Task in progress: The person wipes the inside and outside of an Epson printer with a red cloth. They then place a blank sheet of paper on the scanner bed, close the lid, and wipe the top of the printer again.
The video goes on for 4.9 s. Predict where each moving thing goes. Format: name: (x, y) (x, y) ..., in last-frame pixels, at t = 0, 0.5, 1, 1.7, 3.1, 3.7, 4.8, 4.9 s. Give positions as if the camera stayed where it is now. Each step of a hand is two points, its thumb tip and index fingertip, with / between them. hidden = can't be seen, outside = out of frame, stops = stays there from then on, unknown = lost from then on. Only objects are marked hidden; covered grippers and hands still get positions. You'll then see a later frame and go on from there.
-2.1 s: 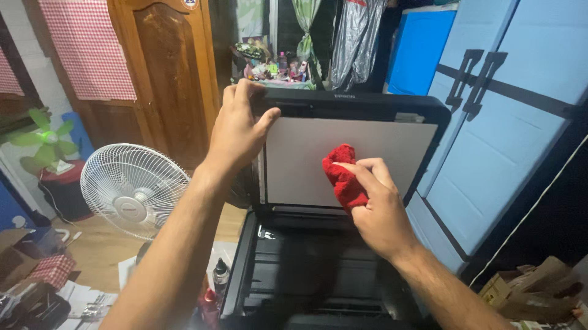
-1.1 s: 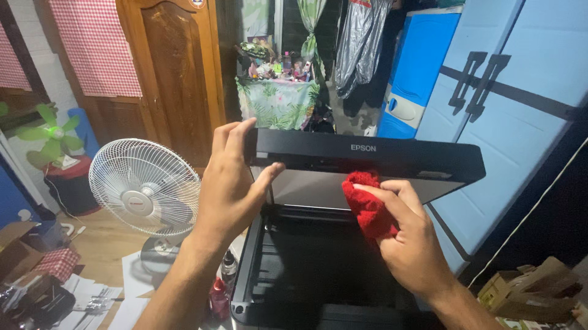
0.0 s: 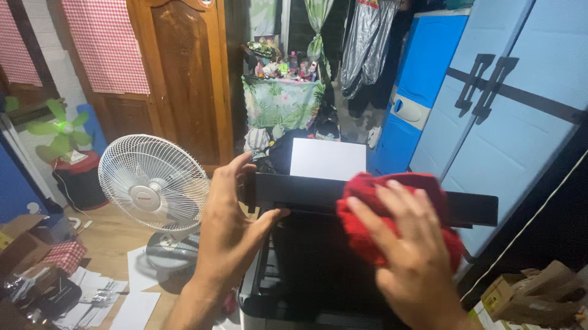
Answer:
red cloth: (397, 220) (299, 214) (403, 222) (469, 224) (403, 268) (338, 269) (365, 232) (365, 232)
black Epson scanner lid: (367, 200) (363, 210) (361, 209) (344, 205) (352, 235) (351, 239) (350, 245) (350, 246)
left hand: (283, 213)/(248, 153) (265, 220)/(245, 164) (281, 223)/(249, 168) (281, 219)/(270, 173) (271, 283)/(267, 242) (266, 290)/(273, 259) (269, 297)/(273, 269) (268, 299)/(274, 270)
right hand: (390, 257)/(356, 199) (282, 244)/(248, 198) (392, 266)/(359, 206) (465, 258)/(462, 204) (430, 318)/(387, 248) (379, 303)/(323, 260) (357, 318)/(344, 273) (355, 313)/(348, 280)

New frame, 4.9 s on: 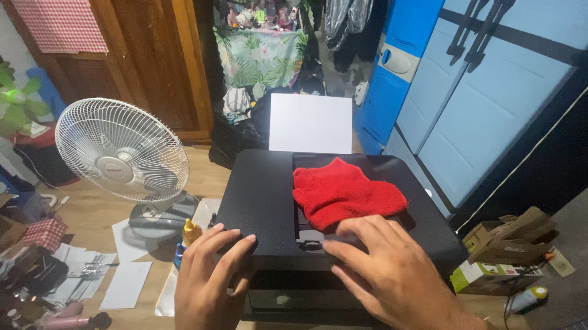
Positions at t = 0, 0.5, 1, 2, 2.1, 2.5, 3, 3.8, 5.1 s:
black Epson scanner lid: (333, 207) (332, 208) (332, 210) (333, 221) stops
left hand: (248, 267)/(251, 239) (248, 267)/(251, 239) (269, 274)/(269, 250) (317, 155)/(316, 142) (317, 145)/(313, 128) (284, 123)/(272, 109) (280, 117)/(269, 112) (272, 115)/(262, 109) (345, 112)/(333, 97)
right hand: (338, 275)/(330, 244) (335, 281)/(330, 254) (334, 285)/(329, 260) (329, 158)/(325, 150) (329, 141)/(326, 134) (344, 121)/(350, 107) (349, 127)/(352, 117) (353, 124)/(352, 117) (341, 128)/(339, 118)

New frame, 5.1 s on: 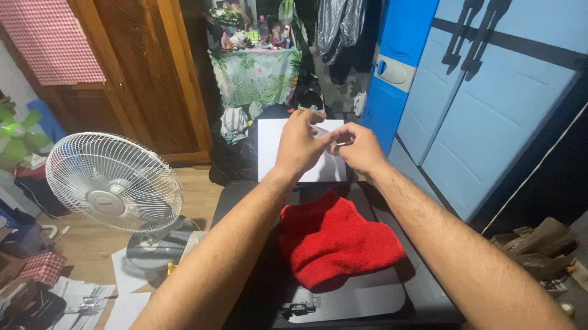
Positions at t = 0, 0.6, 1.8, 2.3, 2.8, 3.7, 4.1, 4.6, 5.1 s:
blank white paper sheet: (301, 152) (300, 152) (302, 153) (302, 152) (302, 152) (302, 153) (302, 153) (303, 153) (315, 150)
left hand: (337, 134)/(323, 119) (334, 136)/(322, 120) (331, 133)/(322, 115) (332, 130)/(325, 114) (332, 128)/(324, 112) (330, 127)/(325, 111) (330, 126)/(325, 111) (329, 126)/(323, 111) (294, 125)/(295, 110)
right hand: (334, 149)/(332, 139) (332, 148)/(331, 137) (337, 135)/(328, 132) (338, 134)/(330, 132) (338, 135)/(332, 134) (336, 135)/(329, 134) (335, 135)/(328, 135) (334, 138)/(329, 134) (348, 131)/(347, 120)

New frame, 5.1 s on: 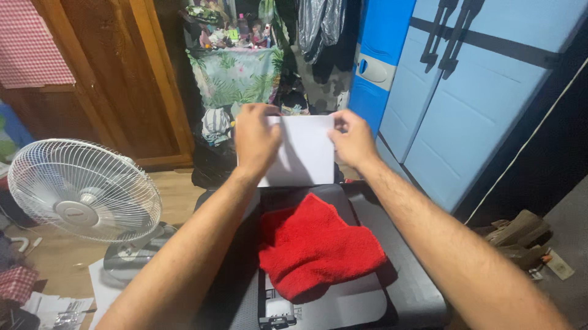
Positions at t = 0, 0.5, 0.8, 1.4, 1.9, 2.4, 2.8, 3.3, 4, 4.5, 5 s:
blank white paper sheet: (296, 151) (294, 149) (291, 151) (295, 157) (293, 157) (294, 157) (294, 156) (293, 157) (294, 156) (284, 115) (263, 88)
left hand: (273, 126)/(274, 111) (253, 126)/(258, 123) (264, 135)/(266, 131) (271, 147)/(273, 140) (276, 146)/(279, 136) (268, 144)/(279, 134) (265, 144)/(277, 140) (274, 149)/(278, 137) (262, 138)/(268, 133) (222, 61)/(231, 57) (202, 39)/(203, 30)
right hand: (329, 131)/(328, 120) (342, 134)/(348, 120) (323, 120)/(336, 102) (260, 140)/(281, 128) (267, 144)/(277, 130) (269, 143)/(277, 130) (269, 142)/(278, 129) (272, 142)/(277, 129) (277, 138)/(291, 113) (343, 110)/(380, 78) (305, 129)/(297, 124)

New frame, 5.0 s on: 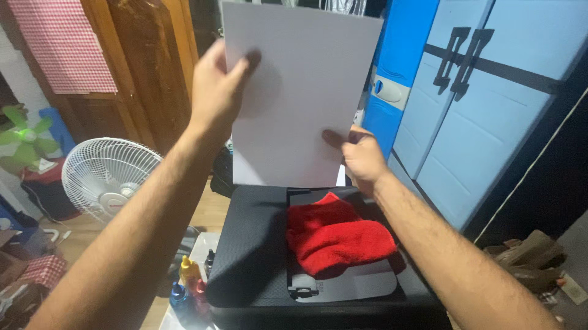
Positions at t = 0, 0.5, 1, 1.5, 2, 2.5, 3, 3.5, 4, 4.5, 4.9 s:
black Epson scanner lid: (325, 248) (325, 248) (325, 248) (325, 248) (318, 245) (318, 248) (341, 193) (350, 180) (340, 162) (346, 172) (347, 174)
blank white paper sheet: (296, 99) (276, 123) (289, 127) (370, 121) (348, 234) (373, 253) outside outside (376, 284) (323, 253) (308, 248)
left hand: (253, 58)/(253, 51) (235, 114)/(239, 114) (245, 131)/(250, 121) (306, 279)/(306, 248) (327, 301)/(324, 278) (321, 298)/(330, 279) (337, 295)/(341, 264) (347, 190)/(329, 172) (346, 158)/(331, 140) (346, 172)/(329, 151) (345, 180)/(331, 159)
right hand: (328, 136)/(320, 131) (312, 151)/(304, 154) (318, 153)/(309, 150) (395, 148)/(388, 149) (420, 235)/(403, 195) (445, 248)/(433, 203) outside/(478, 257) outside (413, 271)/(381, 252) (348, 280)/(325, 243) (354, 229)/(356, 202)

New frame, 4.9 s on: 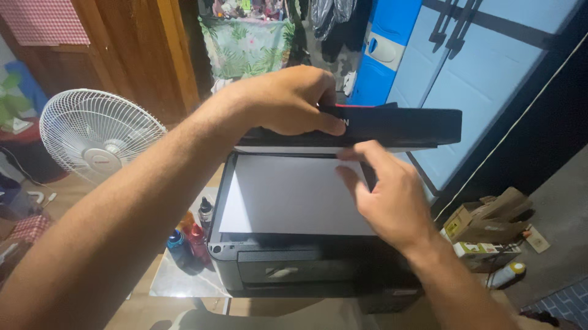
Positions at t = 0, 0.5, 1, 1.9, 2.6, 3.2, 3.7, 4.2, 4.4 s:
black Epson scanner lid: (340, 127) (327, 146) (326, 140) (323, 107) (322, 107) (325, 139) (321, 166) (316, 179) (314, 179)
blank white paper sheet: (299, 194) (299, 194) (299, 194) (318, 195) (320, 195) (314, 223) stops
left hand: (339, 130)/(324, 110) (335, 151)/(329, 138) (338, 146)/(327, 104) (355, 257)/(346, 234) (355, 260)/(348, 234) (278, 180)/(282, 138) (295, 202)/(296, 165) (293, 223)/(291, 191) (295, 228)/(291, 201)
right hand: (346, 181)/(349, 155) (329, 174)/(342, 127) (325, 163)/(337, 136) (332, 126)/(336, 88) (332, 127)/(335, 92) (328, 163)/(326, 129) (325, 199)/(316, 163) (332, 216)/(308, 181) (330, 228)/(308, 188)

